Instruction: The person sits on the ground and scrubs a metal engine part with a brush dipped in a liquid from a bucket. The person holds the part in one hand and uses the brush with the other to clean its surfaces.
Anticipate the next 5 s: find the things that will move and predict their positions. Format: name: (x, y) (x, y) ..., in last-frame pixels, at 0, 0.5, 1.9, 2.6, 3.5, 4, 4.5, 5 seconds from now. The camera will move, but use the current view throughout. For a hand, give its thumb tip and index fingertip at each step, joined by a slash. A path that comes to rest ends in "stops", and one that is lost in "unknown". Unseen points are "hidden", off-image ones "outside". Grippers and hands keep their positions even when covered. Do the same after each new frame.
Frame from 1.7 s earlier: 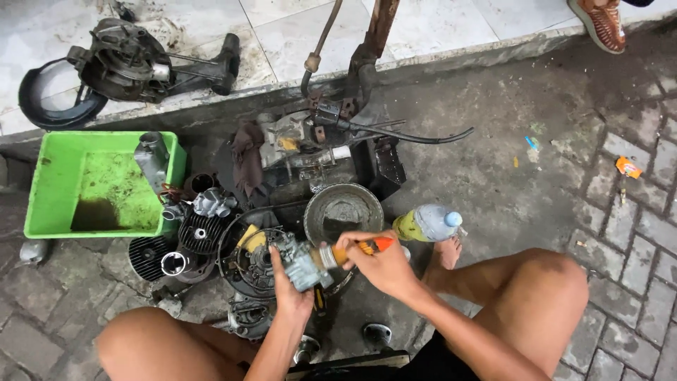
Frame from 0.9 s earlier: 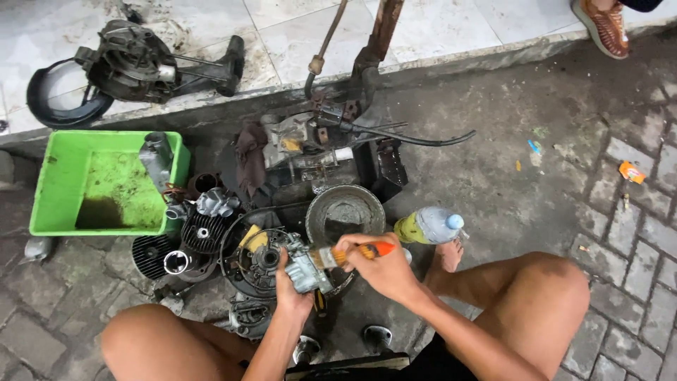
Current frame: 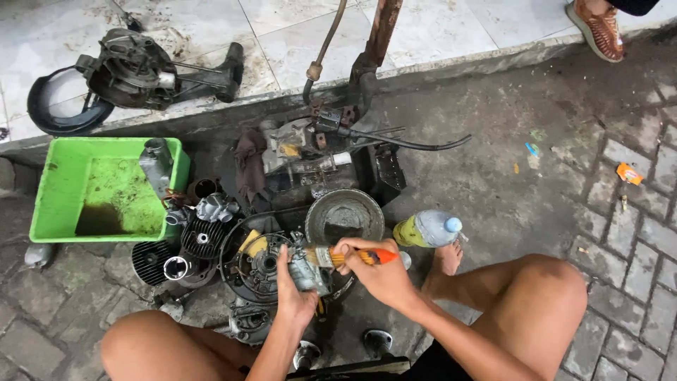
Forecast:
silver metal carburetor: (306, 272) (309, 275) (306, 271) (300, 277) (313, 287) (328, 289) (331, 291) (319, 286)
orange-handled paintbrush: (352, 256) (353, 253) (354, 248) (351, 256) (355, 246) (363, 243) (368, 241) (360, 237)
left hand: (286, 247)/(308, 250) (292, 258)/(308, 261) (285, 255)/(316, 243) (286, 259)/(308, 238) (305, 264)/(326, 251) (318, 270)/(337, 255) (322, 271)/(341, 260) (305, 264)/(322, 254)
right hand: (342, 249)/(333, 251) (343, 244)/(335, 247) (351, 241)/(339, 242) (345, 249)/(334, 245) (351, 239)/(341, 240) (355, 239)/(350, 254) (356, 238)/(356, 256) (360, 234)/(348, 237)

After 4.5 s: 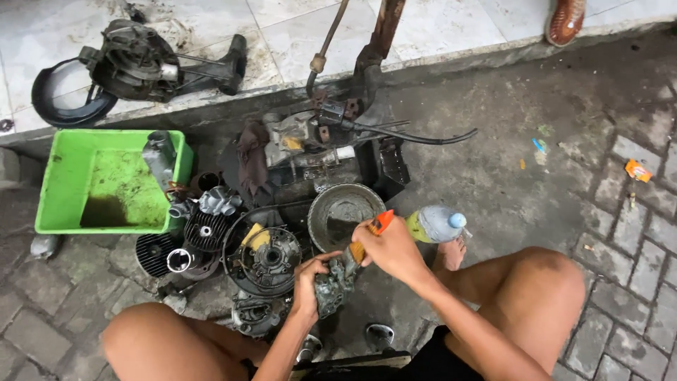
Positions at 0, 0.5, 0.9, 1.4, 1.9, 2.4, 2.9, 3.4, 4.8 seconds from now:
silver metal carburetor: (331, 286) (319, 280) (301, 258) (301, 258) (299, 255) (307, 251) (306, 257) (304, 258) (310, 258)
orange-handled paintbrush: (369, 236) (361, 231) (356, 232) (344, 262) (346, 256) (364, 199) (358, 225) (348, 235) (362, 223)
left hand: (322, 266)/(342, 254) (306, 259)/(323, 248) (285, 243)/(312, 229) (280, 244)/(310, 234) (270, 241)/(300, 236) (283, 229)/(317, 229) (279, 230)/(317, 225) (278, 235)/(311, 231) (282, 236)/(320, 236)
right hand: (357, 232)/(356, 251) (360, 228)/(348, 232) (348, 230)/(344, 226) (352, 265)/(338, 253) (359, 265)/(339, 248) (371, 188)/(360, 193) (355, 212)/(347, 221) (341, 231)/(337, 235) (363, 213)/(355, 220)

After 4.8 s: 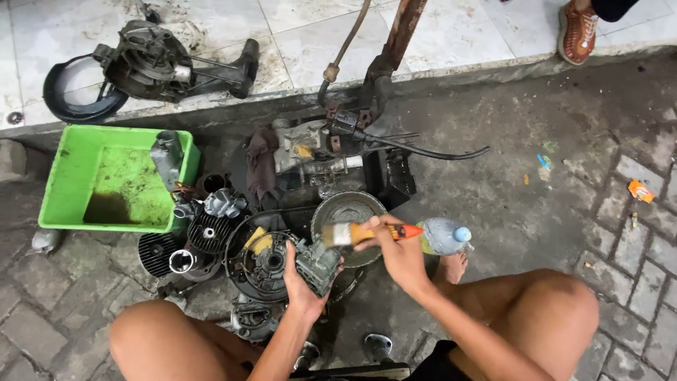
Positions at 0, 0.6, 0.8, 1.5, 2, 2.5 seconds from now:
orange-handled paintbrush: (370, 233) (350, 255) (356, 251) (361, 250) (348, 261) (342, 256)
left hand: (289, 242)/(327, 243) (309, 242)/(328, 246) (303, 241)/(331, 240) (313, 245)/(308, 252) (293, 248)/(301, 249) (293, 251)/(323, 247)
right hand: (372, 224)/(363, 229) (343, 255)/(338, 257) (346, 253)/(338, 248) (353, 241)/(354, 257) (343, 258)/(336, 262) (337, 252)/(333, 262)

